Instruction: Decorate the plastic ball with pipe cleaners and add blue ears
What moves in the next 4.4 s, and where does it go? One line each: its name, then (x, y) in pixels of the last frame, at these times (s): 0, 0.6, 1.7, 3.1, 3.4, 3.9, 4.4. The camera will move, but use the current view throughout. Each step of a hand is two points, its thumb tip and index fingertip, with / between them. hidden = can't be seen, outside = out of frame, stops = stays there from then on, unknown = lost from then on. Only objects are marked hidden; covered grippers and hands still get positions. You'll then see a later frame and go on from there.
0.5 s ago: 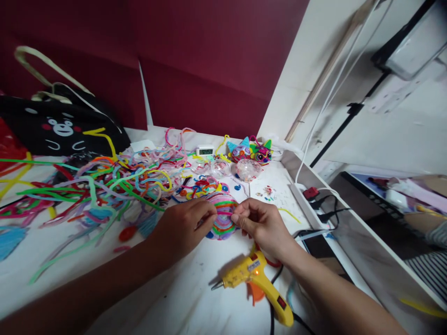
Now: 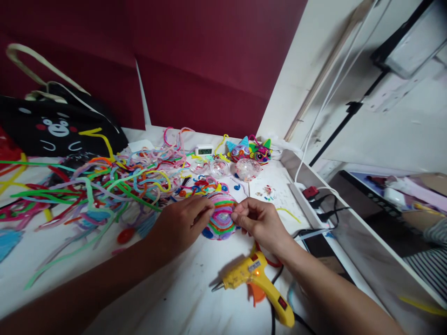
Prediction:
short magenta pipe cleaner: (223, 210) (222, 218) (228, 291) (183, 307) stops
short red pipe cleaner: hidden hidden hidden (215, 223) (214, 239) (224, 267) (220, 272)
left hand: (210, 210)/(213, 212) (213, 219)/(212, 220) (198, 193)/(189, 196) (215, 214)/(212, 220) (219, 245)/(211, 251) (215, 275)/(208, 285) (213, 283)/(203, 296)
right hand: (229, 215)/(234, 217) (227, 223)/(233, 223) (239, 296)/(241, 299) (228, 215)/(225, 221) (233, 240)/(232, 250) (230, 277)/(226, 277) (230, 270)/(230, 281)

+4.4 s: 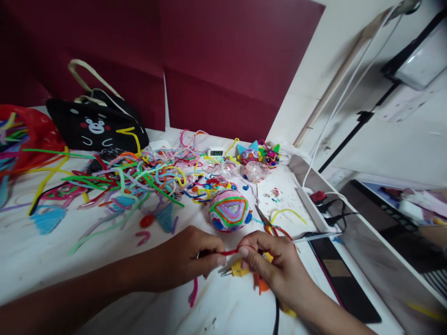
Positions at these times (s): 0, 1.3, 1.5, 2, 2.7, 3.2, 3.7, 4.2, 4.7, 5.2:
short red pipe cleaner: (231, 252) (236, 200) (235, 199) (231, 200) (235, 200) (240, 198) (238, 203) stops
left hand: (226, 259)/(216, 271) (225, 202)/(226, 203) (222, 206)/(227, 205) (220, 212)/(229, 208) (219, 214)/(232, 209) (220, 213)/(229, 203) (221, 214)/(232, 208) (221, 215)/(232, 209) stops
right hand: (241, 250)/(239, 261) (250, 208)/(248, 212) (248, 209)/(246, 211) (244, 209)/(243, 211) (249, 205)/(247, 207) (254, 200)/(253, 205) (256, 209)/(252, 213) (253, 207)/(251, 211) (247, 208)/(248, 211) (247, 207)/(249, 212)

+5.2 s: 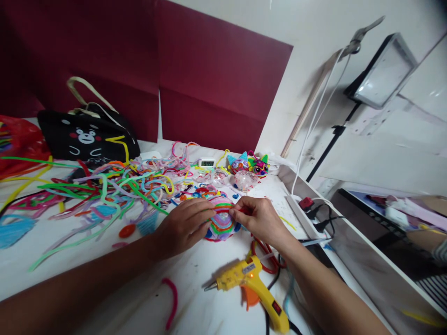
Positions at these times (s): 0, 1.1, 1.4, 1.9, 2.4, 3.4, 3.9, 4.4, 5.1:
short red pipe cleaner: (222, 210) (224, 211) (223, 210) (225, 224) (223, 225) (221, 216) (220, 221) (224, 224) (222, 224)
left hand: (207, 222)/(216, 216) (208, 223)/(218, 217) (207, 222)/(217, 216) (212, 224)/(218, 225) (215, 228)/(220, 235) (214, 221)/(216, 223) (219, 217)/(210, 231) (218, 217)/(209, 234) (217, 218)/(213, 229)
right hand: (233, 212)/(236, 217) (233, 215)/(237, 221) (232, 218)/(237, 225) (227, 227)/(231, 235) (225, 229)/(227, 235) (228, 222)/(228, 228) (225, 232)/(224, 233) (233, 240)/(227, 242) (223, 242)/(232, 244)

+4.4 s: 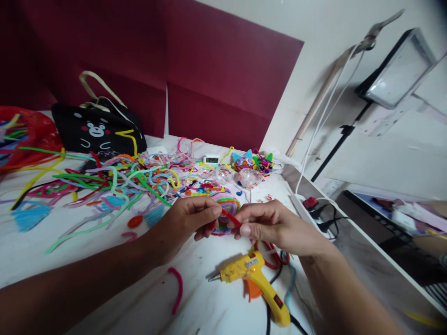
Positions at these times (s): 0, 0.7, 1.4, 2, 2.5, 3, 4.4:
short red pipe cleaner: (230, 217) (228, 217) (225, 219) (227, 217) (224, 217) (220, 213) (226, 209)
left hand: (224, 210)/(215, 226) (223, 210)/(218, 222) (222, 213)/(221, 223) (221, 211)/(222, 221) (222, 213)/(221, 216) (219, 206)/(218, 212) (219, 206)/(222, 201)
right hand: (239, 232)/(233, 234) (229, 234)/(237, 237) (228, 233)/(224, 235) (229, 226)/(226, 228) (228, 218)/(229, 214) (220, 215)/(223, 213) (225, 215)/(227, 207)

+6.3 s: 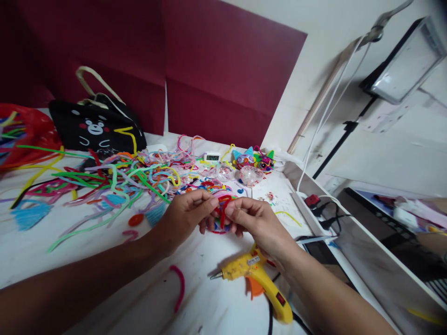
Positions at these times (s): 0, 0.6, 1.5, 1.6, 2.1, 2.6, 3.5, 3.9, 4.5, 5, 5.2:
left hand: (220, 202)/(217, 212) (221, 209)/(217, 221) (220, 206)/(215, 219) (220, 207)/(214, 219) (227, 213)/(221, 221) (227, 209)/(224, 218) (226, 208)/(220, 202) (220, 202)/(223, 204) (227, 195)/(230, 205) (225, 193)/(232, 205) (224, 192)/(231, 204)
right hand: (224, 208)/(225, 215) (222, 213)/(230, 221) (223, 209)/(227, 216) (224, 207)/(227, 215) (228, 205)/(234, 210) (225, 213)/(231, 212) (250, 202)/(252, 205) (249, 205)/(249, 208) (251, 205)/(251, 209) (249, 207)/(250, 210) (247, 208)/(249, 211)

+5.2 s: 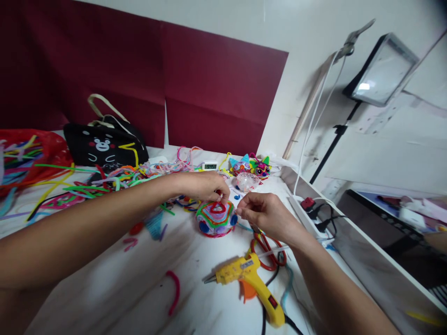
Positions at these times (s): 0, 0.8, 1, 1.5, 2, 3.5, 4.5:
short red pipe cleaner: (219, 207) (226, 210) (222, 214) (221, 211) (222, 212) (212, 220) (218, 215)
left hand: (217, 199)/(223, 209) (215, 215)/(223, 210) (211, 232)/(223, 224) (207, 231)/(218, 228) (217, 232)/(219, 222) (216, 216)/(215, 224) (207, 215)/(214, 205)
right hand: (237, 212)/(239, 216) (225, 216)/(225, 215) (222, 220)/(221, 212) (219, 218)/(221, 205) (220, 219)/(221, 204) (213, 222)/(215, 214) (221, 209)/(223, 211)

